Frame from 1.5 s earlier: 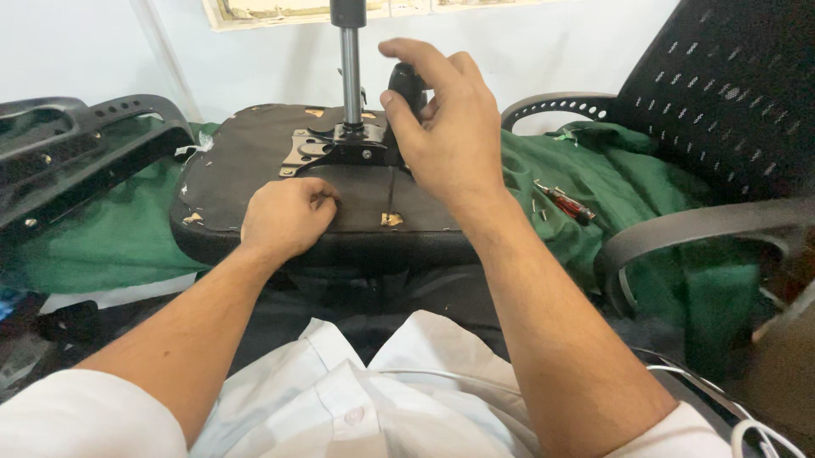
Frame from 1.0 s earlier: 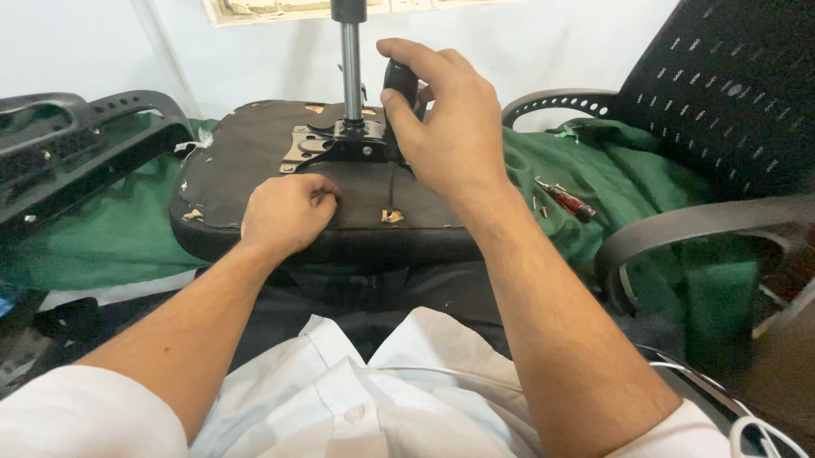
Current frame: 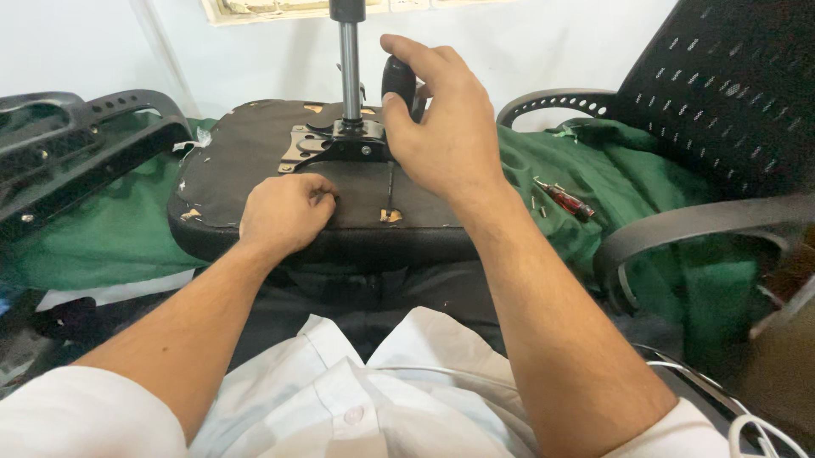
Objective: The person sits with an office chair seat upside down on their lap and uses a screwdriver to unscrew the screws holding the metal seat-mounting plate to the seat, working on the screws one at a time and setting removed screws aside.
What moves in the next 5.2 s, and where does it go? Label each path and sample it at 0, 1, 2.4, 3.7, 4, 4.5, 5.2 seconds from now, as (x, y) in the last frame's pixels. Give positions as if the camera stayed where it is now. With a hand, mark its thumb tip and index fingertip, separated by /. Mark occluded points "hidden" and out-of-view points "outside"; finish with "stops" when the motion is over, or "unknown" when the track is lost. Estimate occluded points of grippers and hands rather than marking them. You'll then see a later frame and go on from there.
left hand: (329, 199)/(333, 191) (328, 198)/(332, 190) (381, 219)/(377, 212) (379, 220)/(376, 213) stops
right hand: (392, 97)/(385, 36) (382, 95)/(385, 49) (366, 88)/(362, 38) (384, 79)/(392, 33) (393, 77)/(378, 32) (369, 93)/(391, 44) (371, 95)/(371, 29)

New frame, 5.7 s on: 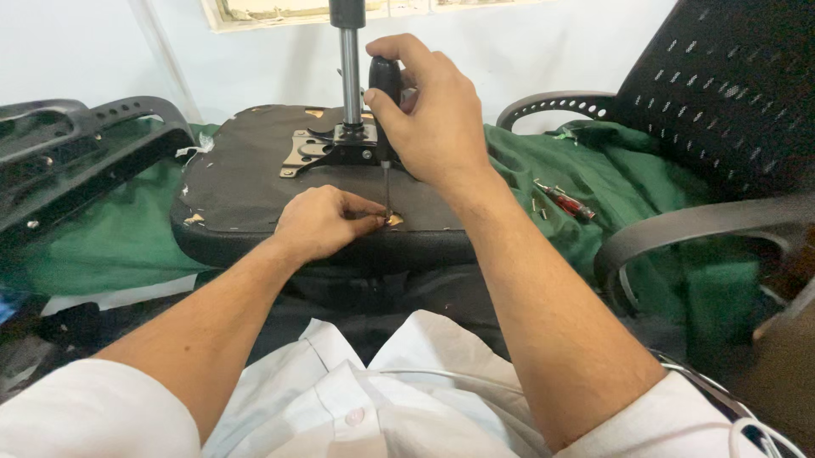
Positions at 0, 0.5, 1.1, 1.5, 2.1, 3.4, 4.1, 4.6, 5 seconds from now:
right hand: (371, 96)/(375, 47) (368, 95)/(367, 44) (375, 91)/(374, 49) (369, 94)/(365, 59) (359, 100)/(357, 54) (366, 91)/(383, 55) (366, 100)/(381, 57) (383, 100)/(387, 47) (384, 103)/(382, 45)

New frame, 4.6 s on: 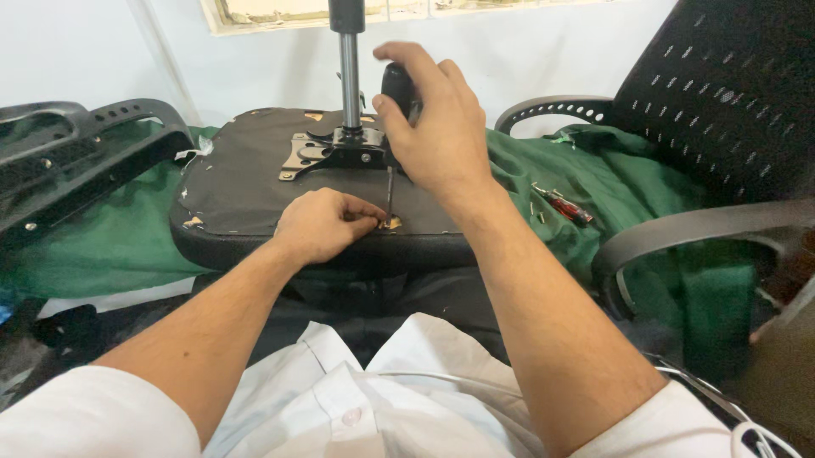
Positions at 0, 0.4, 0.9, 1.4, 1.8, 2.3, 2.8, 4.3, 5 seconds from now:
right hand: (382, 106)/(386, 54) (383, 109)/(382, 52) (389, 108)/(408, 64) (386, 112)/(381, 47) (377, 112)/(379, 53) (396, 86)/(401, 47) (379, 100)/(378, 54) (377, 105)/(382, 60) (383, 101)/(374, 51)

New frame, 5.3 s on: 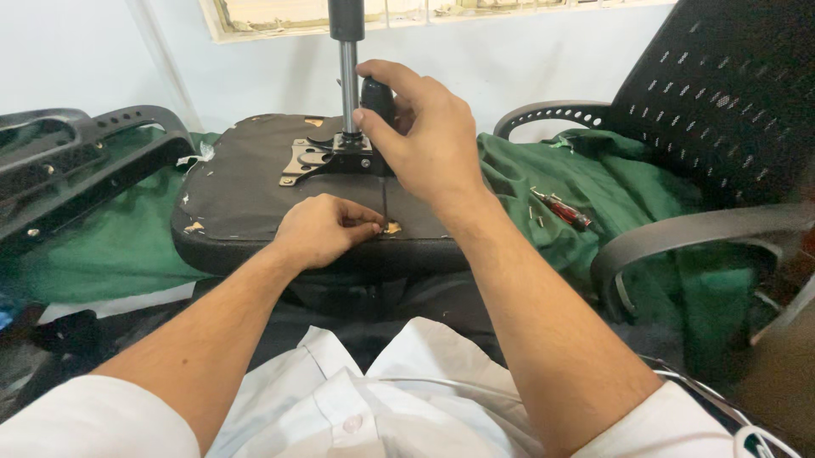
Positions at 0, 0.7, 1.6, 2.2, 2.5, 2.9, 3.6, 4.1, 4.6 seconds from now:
black-handled screwdriver: (379, 148) (393, 145) (393, 144) (397, 145) (393, 145) (401, 143) (409, 144) (398, 142) (398, 144)
right hand: (356, 117)/(365, 67) (373, 109)/(396, 65) (396, 106)/(394, 53) (384, 100)/(400, 61) (390, 114)/(389, 54) (399, 114)/(403, 61) (402, 104)/(419, 62) (395, 119)/(408, 68) (387, 119)/(414, 67)

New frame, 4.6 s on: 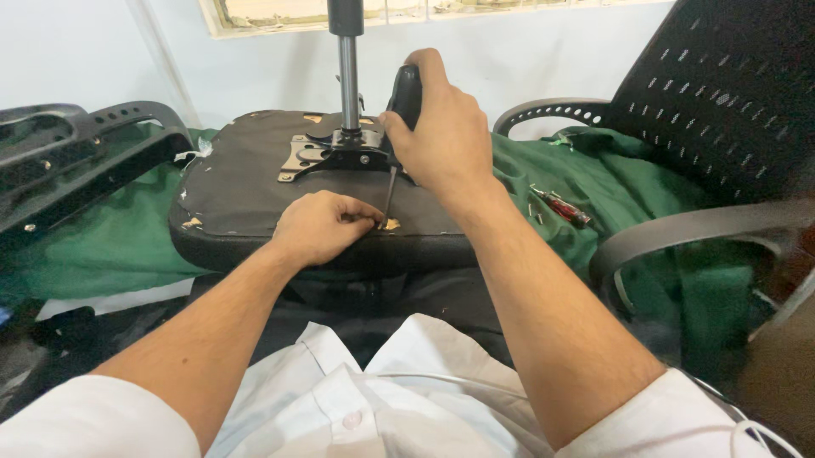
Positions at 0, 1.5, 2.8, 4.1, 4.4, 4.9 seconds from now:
black-handled screwdriver: (396, 141) (400, 141) (429, 200) stops
small metal screw: (382, 225) hidden hidden (290, 216) (294, 218) (297, 216)
left hand: (368, 223)/(376, 216) (330, 196)/(353, 188) (286, 215)/(289, 206) (289, 220)/(299, 211) (295, 221)/(306, 209) (297, 224)/(305, 208)
right hand: (385, 116)/(412, 63) (393, 112)/(424, 67) (467, 176)/(480, 184) stops

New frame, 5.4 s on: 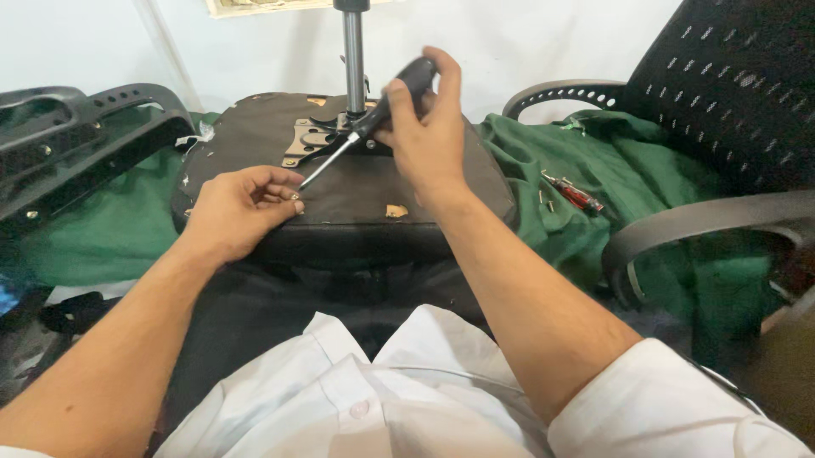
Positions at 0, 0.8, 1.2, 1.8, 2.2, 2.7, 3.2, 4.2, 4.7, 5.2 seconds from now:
black-handled screwdriver: (369, 123) (294, 103) (284, 98) (273, 102) (272, 101) (264, 101) (269, 103) (264, 102) (273, 100) (275, 101)
right hand: (394, 88)/(425, 53) (299, 69)/outside (273, 74)/outside (261, 73)/outside (265, 67)/outside (248, 83)/outside (248, 93)/outside (243, 91)/outside (253, 69)/outside (259, 66)/outside

